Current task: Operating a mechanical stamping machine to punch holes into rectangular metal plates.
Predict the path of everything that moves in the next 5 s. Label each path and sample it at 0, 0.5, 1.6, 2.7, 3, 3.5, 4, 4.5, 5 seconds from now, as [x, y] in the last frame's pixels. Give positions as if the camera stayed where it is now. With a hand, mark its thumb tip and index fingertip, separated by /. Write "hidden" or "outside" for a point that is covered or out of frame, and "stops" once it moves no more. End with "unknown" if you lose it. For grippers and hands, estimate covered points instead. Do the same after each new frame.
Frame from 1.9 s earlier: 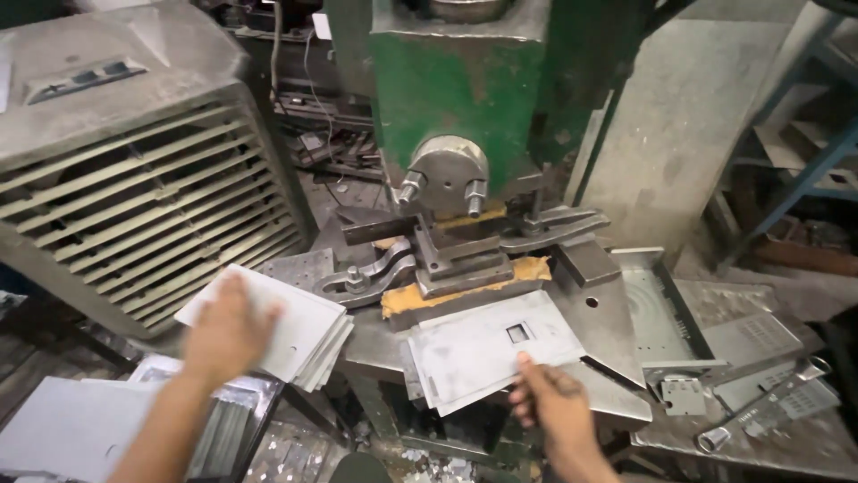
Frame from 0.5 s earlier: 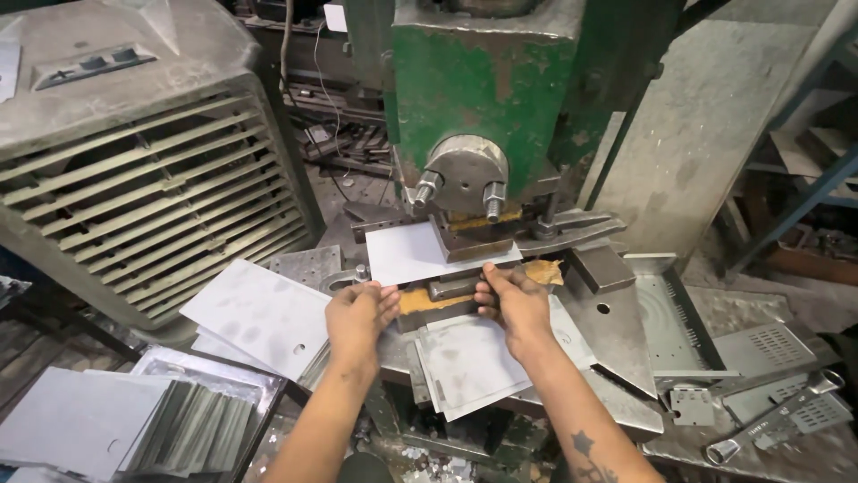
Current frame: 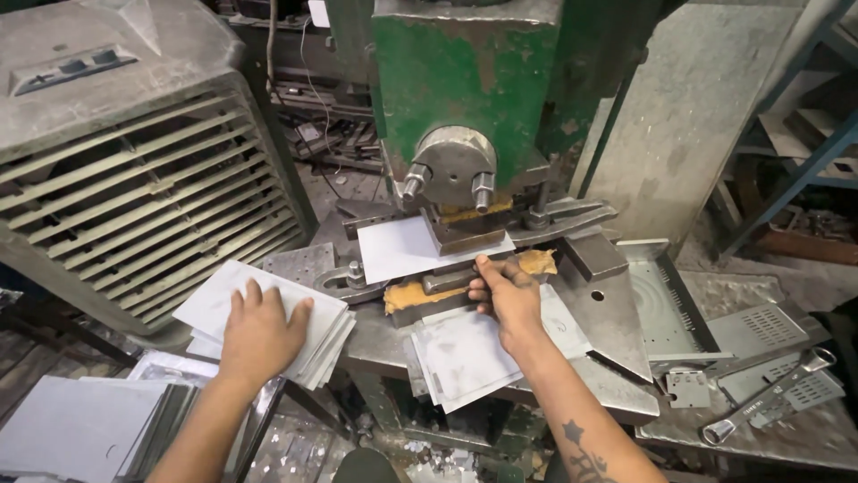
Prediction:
rectangular grey metal plate: [429, 246] [430, 247] [492, 343] [492, 343] [492, 343] [492, 343] [492, 343] hidden hidden
rectangular grey metal plate: [259, 313] [259, 313] [384, 340] [428, 244] [428, 245] [429, 246] [446, 261] [495, 333] [491, 337]
rectangular grey metal plate: hidden hidden [256, 311] [256, 311] [256, 311] [256, 311] [256, 311] [258, 312] [358, 332]
left hand: [303, 295]/[279, 288] [315, 314]/[275, 293] [380, 327]/[337, 302] [350, 290]/[329, 268] [321, 310]/[276, 292] [325, 314]/[280, 294] [327, 313]/[280, 292] [314, 310]/[273, 287] [349, 316]/[324, 303]
right hand: [481, 258]/[479, 270] [480, 255]/[475, 266] [432, 358]/[425, 353] [475, 258]/[473, 266] [476, 257]/[474, 266] [477, 260]/[474, 269] [490, 271]/[487, 273] [507, 361]/[502, 377] [410, 346]/[399, 342]

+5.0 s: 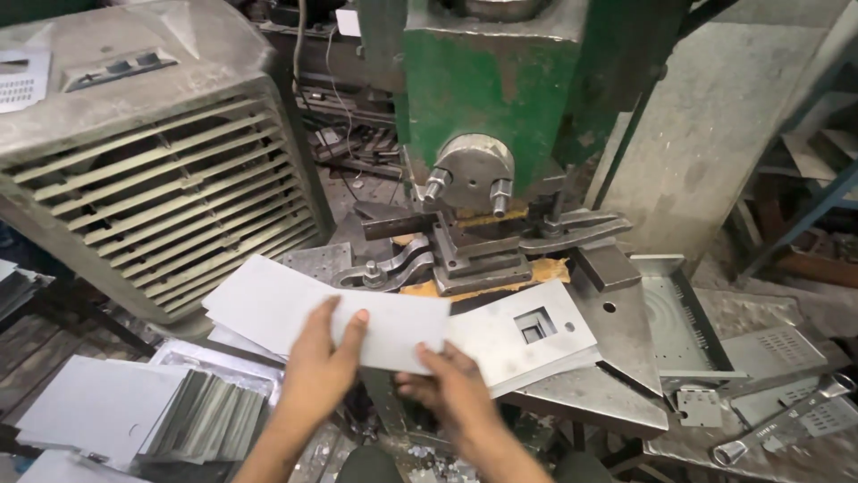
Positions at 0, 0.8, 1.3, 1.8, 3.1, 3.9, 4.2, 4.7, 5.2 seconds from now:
rectangular grey metal plate: [371, 330] [443, 266] [441, 249] [442, 250] [505, 342] [497, 348] stops
rectangular grey metal plate: [271, 303] [271, 303] [271, 303] [271, 303] [285, 312] [449, 291] [443, 249] stops
left hand: [363, 315]/[338, 302] [384, 294]/[391, 298] [405, 301]/[374, 272] [404, 304]/[374, 271] [315, 276]/[297, 252] [389, 315]/[366, 301] [375, 283]/[372, 274] [400, 290]/[375, 269] [403, 293]/[376, 270]
right hand: [421, 347]/[409, 343] [489, 292]/[485, 290] [481, 268]/[481, 274] [482, 267]/[483, 275] [531, 356]/[528, 375] [532, 275]/[517, 283] [492, 277]/[485, 279] [480, 264]/[481, 276] [480, 264]/[483, 279]

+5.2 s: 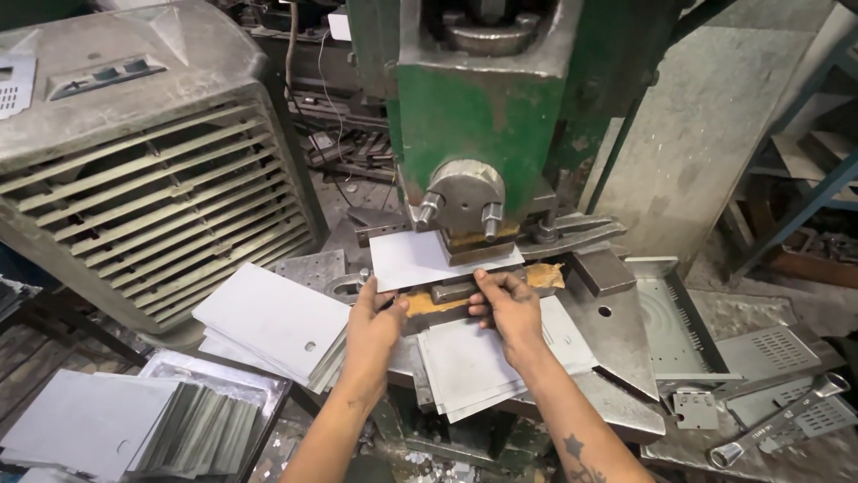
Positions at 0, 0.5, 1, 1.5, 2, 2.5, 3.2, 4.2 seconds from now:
rectangular grey metal plate: [441, 258] [447, 262] [504, 347] [499, 353] stops
rectangular grey metal plate: [272, 318] [272, 318] [273, 317] [383, 347] [441, 261] stops
left hand: [402, 303]/[375, 279] [389, 289]/[391, 288] [320, 293]/[303, 280] [399, 354]/[366, 330] [368, 299]/[382, 307] [373, 294]/[382, 289] [373, 291]/[383, 290] [411, 351]/[426, 351]
right hand: [479, 273]/[482, 287] [486, 276]/[479, 284] [529, 367]/[525, 382] [443, 368]/[433, 366] [497, 282]/[493, 282] [486, 274]/[487, 280] [486, 274]/[486, 282] [469, 270]/[463, 276]

